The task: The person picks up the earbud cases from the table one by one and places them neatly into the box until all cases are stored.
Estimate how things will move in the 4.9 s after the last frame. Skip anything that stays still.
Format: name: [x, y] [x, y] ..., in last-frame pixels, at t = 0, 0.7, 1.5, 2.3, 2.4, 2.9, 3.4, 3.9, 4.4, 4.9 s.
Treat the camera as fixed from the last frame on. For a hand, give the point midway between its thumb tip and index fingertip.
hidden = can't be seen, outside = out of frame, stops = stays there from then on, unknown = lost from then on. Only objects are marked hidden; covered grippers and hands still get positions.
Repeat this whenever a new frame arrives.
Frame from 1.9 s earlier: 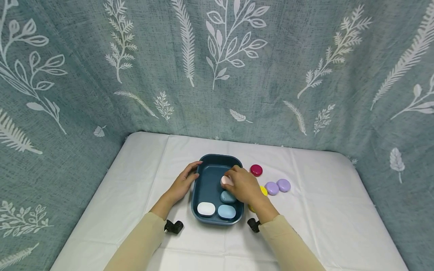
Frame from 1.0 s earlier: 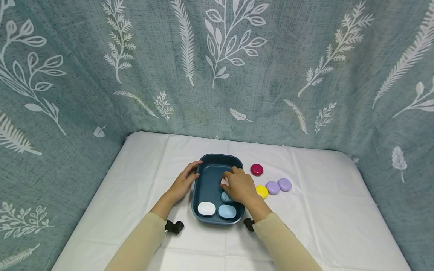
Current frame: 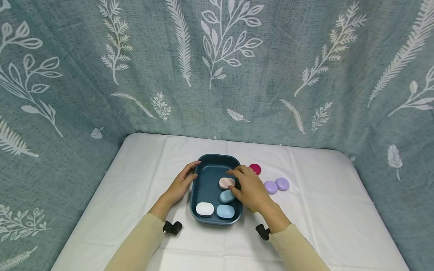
yellow round earbud case: [251, 207] [251, 207] [254, 203] [254, 207] [254, 208] [252, 201] [249, 195] [239, 193] [228, 192] [219, 192]
right hand: [232, 178] [248, 183] [256, 199] [254, 205] [254, 205] [252, 198] [249, 193] [239, 191] [228, 190] [219, 191]

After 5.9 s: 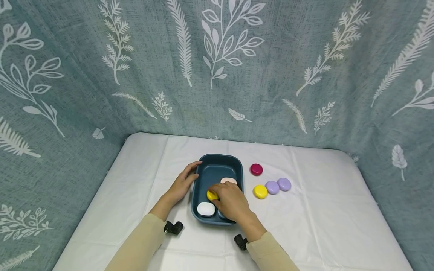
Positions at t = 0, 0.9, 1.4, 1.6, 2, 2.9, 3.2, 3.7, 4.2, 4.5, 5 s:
yellow round earbud case: [260, 192] [260, 192] [260, 192] [260, 192] [260, 192] [259, 192] [258, 192] [257, 193] [256, 190] [253, 184] [246, 178]
right hand: [216, 193] [216, 192] [222, 189] [227, 188] [238, 184] [259, 189] [259, 191] [258, 191] [256, 187] [253, 182] [247, 177]

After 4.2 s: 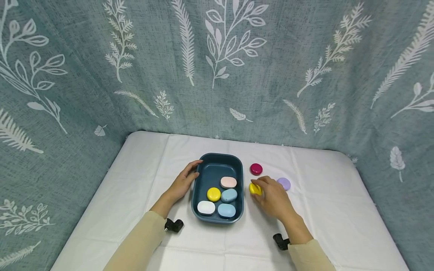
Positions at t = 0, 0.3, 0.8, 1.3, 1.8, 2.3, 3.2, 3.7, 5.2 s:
yellow round earbud case: [256, 189] [253, 183] [247, 178] [234, 174] [222, 173] [214, 174] [205, 181] [205, 184] [205, 184]
right hand: [256, 186] [253, 182] [247, 176] [235, 174] [224, 173] [215, 173] [207, 180] [206, 182] [230, 170]

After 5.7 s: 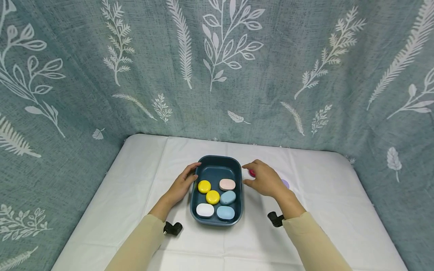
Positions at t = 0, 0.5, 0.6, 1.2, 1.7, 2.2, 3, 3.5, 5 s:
purple round earbud case: [270, 188] [270, 188] [270, 188] [268, 188] [265, 188] [260, 183] [247, 172] [235, 168] [226, 173]
right hand: [247, 173] [262, 180] [264, 182] [268, 185] [265, 186] [260, 181] [246, 169] [236, 165] [226, 170]

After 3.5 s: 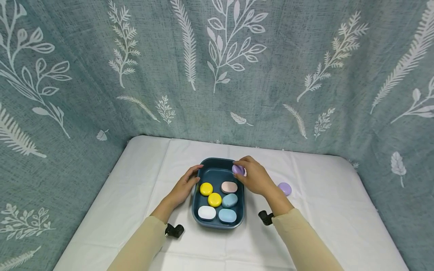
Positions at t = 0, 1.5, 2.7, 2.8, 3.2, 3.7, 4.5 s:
purple round earbud case: [238, 170] [228, 175] stops
right hand: [238, 167] [229, 172] [231, 174] [231, 174] [230, 173] [238, 165] [255, 169]

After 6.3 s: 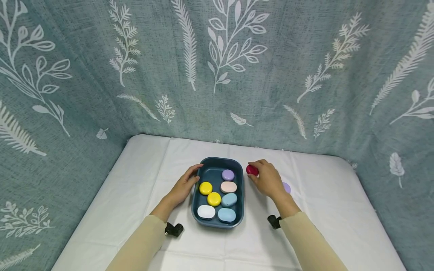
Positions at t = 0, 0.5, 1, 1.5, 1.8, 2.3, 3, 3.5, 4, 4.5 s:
red round earbud case: [252, 170] [245, 169] [232, 172] [222, 176] [219, 178] [216, 179] stops
right hand: [253, 168] [244, 168] [233, 171] [223, 176] [220, 177] [217, 177] [218, 180] stops

